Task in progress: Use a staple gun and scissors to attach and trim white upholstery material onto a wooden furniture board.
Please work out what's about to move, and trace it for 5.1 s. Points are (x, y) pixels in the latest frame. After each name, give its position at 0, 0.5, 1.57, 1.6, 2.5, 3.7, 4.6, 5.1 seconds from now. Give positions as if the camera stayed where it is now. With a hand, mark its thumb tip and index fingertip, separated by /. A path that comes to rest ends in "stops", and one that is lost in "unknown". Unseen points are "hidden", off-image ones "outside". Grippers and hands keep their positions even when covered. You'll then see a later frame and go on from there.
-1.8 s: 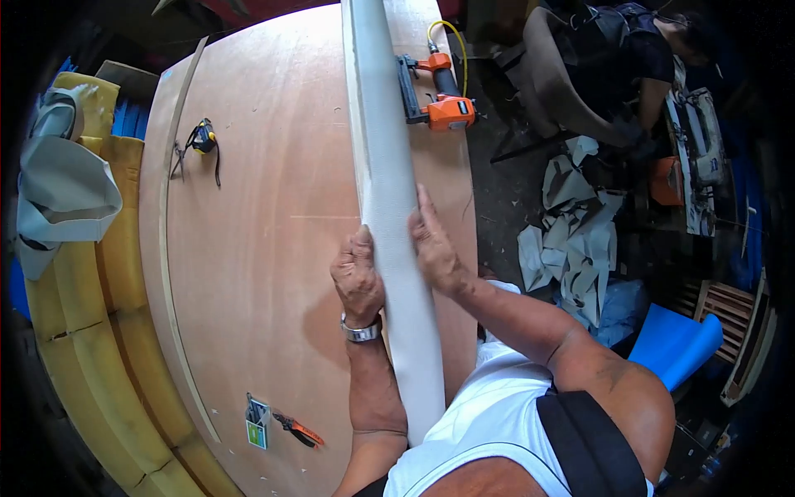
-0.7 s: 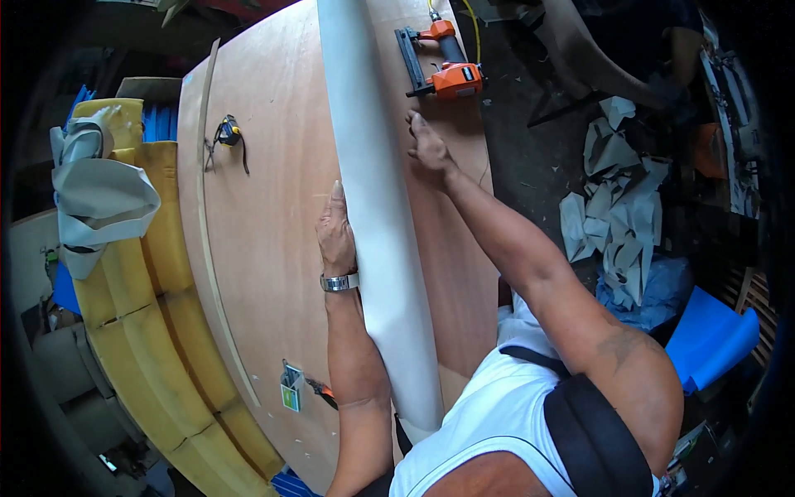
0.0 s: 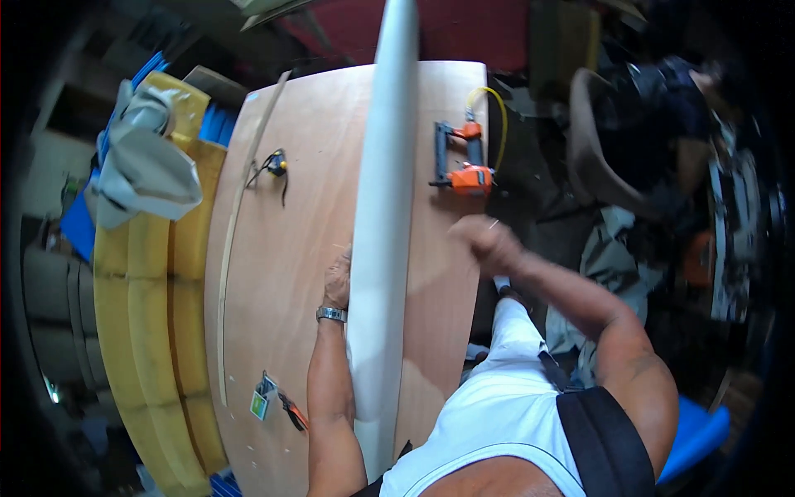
long white upholstered board: (380, 261) (379, 246) (389, 275) (389, 278) (389, 285) (347, 256) (339, 256) (335, 321)
orange pneumatic staple gun: (463, 158) (463, 169) (429, 229) (428, 228) (431, 248) (462, 146) (456, 141) (453, 134)
left hand: (358, 261)/(356, 244) (344, 270)/(359, 274) (434, 252)/(427, 258) (432, 252)/(426, 258) (423, 258)/(416, 249) (325, 244)/(309, 261) (344, 265)/(313, 277) (471, 307)/(465, 308)
right hand: (470, 251)/(446, 235) (478, 170)/(469, 167) (437, 247)/(486, 228) (435, 247)/(484, 227) (444, 274)/(473, 253) (489, 142)/(468, 143) (480, 147)/(460, 142) (459, 123)/(444, 121)

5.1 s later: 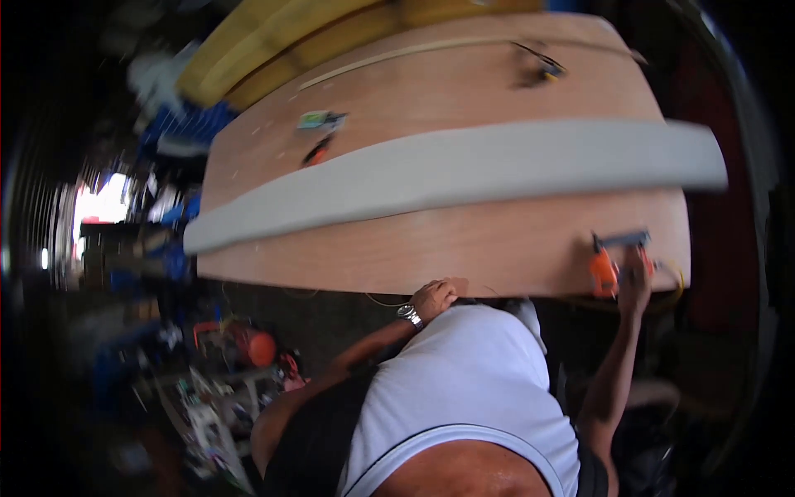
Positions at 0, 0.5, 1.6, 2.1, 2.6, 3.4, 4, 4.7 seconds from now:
long white upholstered board: (416, 171) (367, 183) (432, 182) (448, 188) (457, 208) (516, 193) (479, 217) (401, 256)
left hand: (455, 297)/(453, 291) (412, 218)/(406, 220) (385, 141)/(376, 146) (364, 165)/(357, 158) (412, 235)/(415, 175) (425, 227)/(426, 180) (435, 236)/(444, 178) (288, 267)/(274, 270)
right hand: (629, 266)/(630, 249) (478, 302)/(476, 303) (409, 228)/(428, 222) (408, 228)/(421, 226) (467, 194)/(487, 173) (685, 168)/(692, 154) (682, 175)/(703, 173) (619, 225)/(623, 223)

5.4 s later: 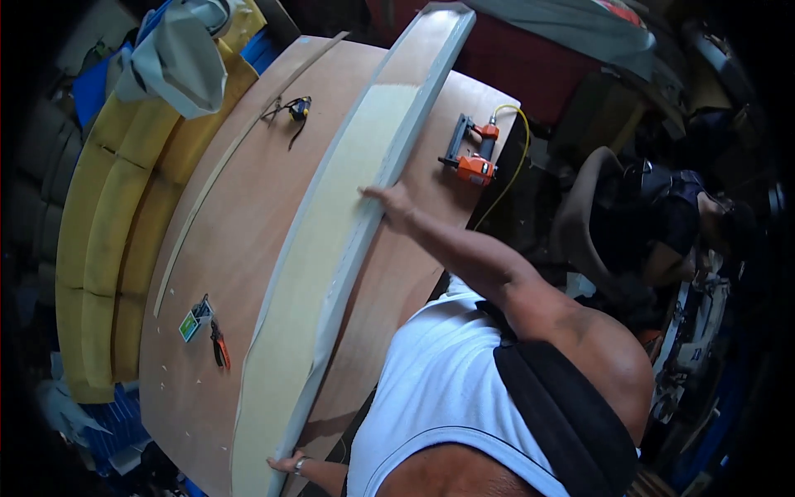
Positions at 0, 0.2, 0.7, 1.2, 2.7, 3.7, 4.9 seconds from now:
long white upholstered board: (311, 280) (315, 294) (342, 305) (342, 305) (382, 140) (354, 178) (349, 190)
orange pneumatic staple gun: (473, 150) (473, 150) (473, 150) (473, 150) (473, 150) (433, 187) (462, 112)
large metal scissors: (276, 109) (276, 109) (276, 109) (276, 109) (432, 195) (526, 105) (515, 63)
left hand: (263, 456)/(267, 448) (279, 425)/(274, 438) (230, 313)/(234, 319) (281, 150)/(271, 147) (444, 140)/(443, 130) (440, 218)/(430, 199) (374, 83)/(367, 101)
right hand: (363, 189)/(369, 185) (367, 253)/(373, 259) (426, 268)/(419, 243) (410, 270)/(401, 221) (481, 171)/(454, 153) (535, 84)/(527, 84) (527, 76)/(524, 80)

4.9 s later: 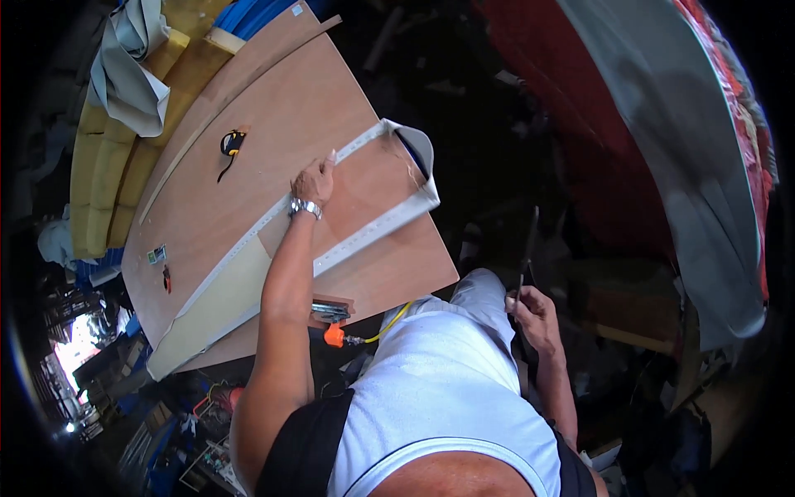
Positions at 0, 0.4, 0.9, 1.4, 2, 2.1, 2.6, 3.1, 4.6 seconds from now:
long white upholstered board: (255, 267) (266, 286) (266, 286) (266, 286) (266, 286) (266, 286) (276, 289) (278, 286) (271, 278)
orange pneumatic staple gun: (330, 321) (321, 320) (339, 357) (226, 343) (238, 294) stops
large metal scissors: (527, 267) (461, 241) (445, 221) (421, 221) (427, 233) (429, 218) (417, 186) (416, 181) (542, 139)
left hand: (331, 154)/(324, 162) (307, 303)/(297, 310) (349, 359)/(355, 367) (235, 355)/(228, 357) (264, 235)/(252, 219) (324, 201)/(317, 181) (393, 191)/(392, 172) (394, 191)/(392, 173) (419, 138)/(418, 138)
right hand: (509, 305)/(506, 299) (467, 267)/(466, 266) (452, 253)/(461, 254) (432, 263)/(434, 260) (438, 279)/(453, 280) (433, 263)/(452, 266) (418, 229)/(441, 241) (415, 224)/(437, 240) (558, 177)/(563, 183)

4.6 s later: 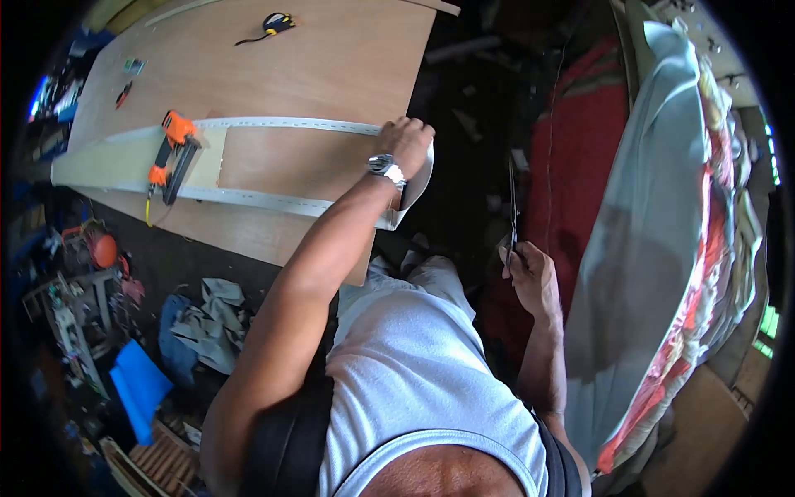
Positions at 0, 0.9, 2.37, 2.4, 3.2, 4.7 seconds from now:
long white upholstered board: (211, 158) (253, 165) (252, 159) (254, 158) (311, 171) (244, 175)
large metal scissors: (513, 217) (444, 114) (419, 130) (419, 130) (457, 128) (401, 163)
left hand: (425, 141)/(423, 140) (445, 185)/(428, 171) (403, 155)/(393, 152) (403, 156)/(393, 153) (435, 277)/(443, 287) (408, 206)/(420, 207)
right hand: (508, 255)/(508, 262) (480, 114)/(465, 98) (454, 131)/(444, 114) (454, 131)/(445, 115) (487, 129)/(482, 125) (404, 149)/(411, 139)

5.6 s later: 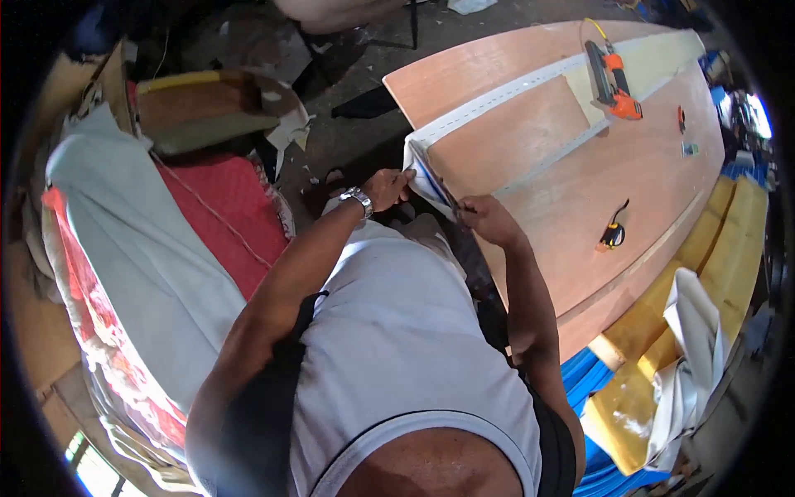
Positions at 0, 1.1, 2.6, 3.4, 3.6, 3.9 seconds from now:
long white upholstered board: (565, 109) (603, 88) (588, 87) stops
large metal scissors: (448, 199) (402, 201) (372, 137) (397, 154) stops
left hand: (411, 172)/(405, 191) (433, 143)/(446, 156) (432, 159)/(429, 161) stops
right hand: (459, 219)/(460, 224) (362, 210)/(371, 217) (348, 105)/(339, 120) (363, 130)/(360, 148) (366, 130)/(360, 144) (362, 133)/(359, 140)

